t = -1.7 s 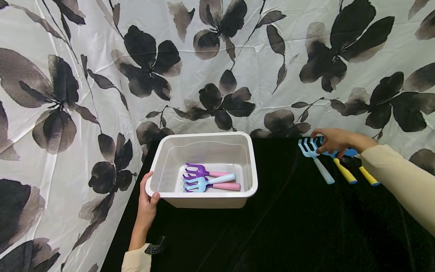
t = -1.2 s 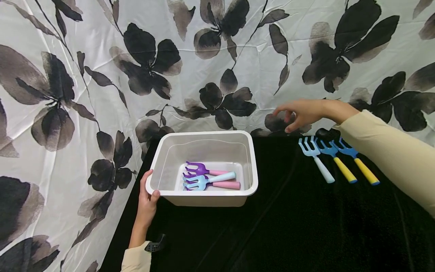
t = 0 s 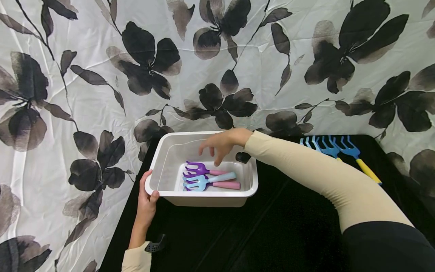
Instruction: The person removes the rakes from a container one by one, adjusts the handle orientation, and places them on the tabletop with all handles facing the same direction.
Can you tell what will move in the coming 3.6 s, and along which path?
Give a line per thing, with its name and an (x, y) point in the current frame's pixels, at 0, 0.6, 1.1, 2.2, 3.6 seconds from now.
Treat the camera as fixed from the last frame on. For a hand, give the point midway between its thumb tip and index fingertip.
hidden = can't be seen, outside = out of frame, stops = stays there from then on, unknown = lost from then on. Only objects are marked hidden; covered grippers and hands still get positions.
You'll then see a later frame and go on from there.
light blue toy rake: (208, 180) (208, 180) (206, 184) (202, 177) (247, 132)
right hand: (212, 161) (210, 177) (215, 183) (216, 176) (259, 137)

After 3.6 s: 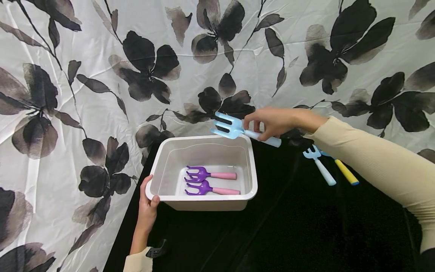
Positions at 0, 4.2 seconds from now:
light blue toy rake: (246, 132) (387, 209)
right hand: (257, 136) (382, 172)

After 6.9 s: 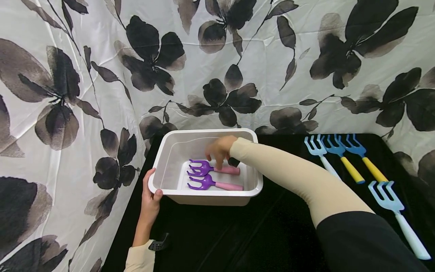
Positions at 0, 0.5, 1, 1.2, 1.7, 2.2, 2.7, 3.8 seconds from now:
purple rake with pink handle: (214, 168) (214, 168) (214, 168) (214, 168) (211, 164) (210, 156) (213, 152) (273, 125)
right hand: (220, 166) (225, 172) (226, 170) (226, 169) (222, 163) (221, 158) (227, 154) (285, 130)

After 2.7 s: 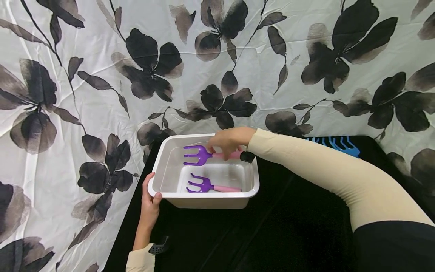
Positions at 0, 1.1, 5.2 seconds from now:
purple rake with pink handle: (213, 155) (268, 126) (367, 204)
right hand: (226, 156) (279, 131) (358, 173)

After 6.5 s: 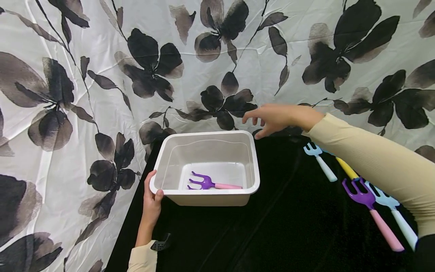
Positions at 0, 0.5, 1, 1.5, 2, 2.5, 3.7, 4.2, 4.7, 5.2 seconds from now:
purple rake with pink handle: (215, 185) (215, 185) (215, 185) (215, 185) (211, 188) (210, 186) (204, 159) (216, 139) (255, 138) (311, 166)
right hand: (255, 131) (219, 145) (206, 165) (215, 183) (218, 190) (219, 188) (214, 163) (226, 144) (265, 145) (320, 172)

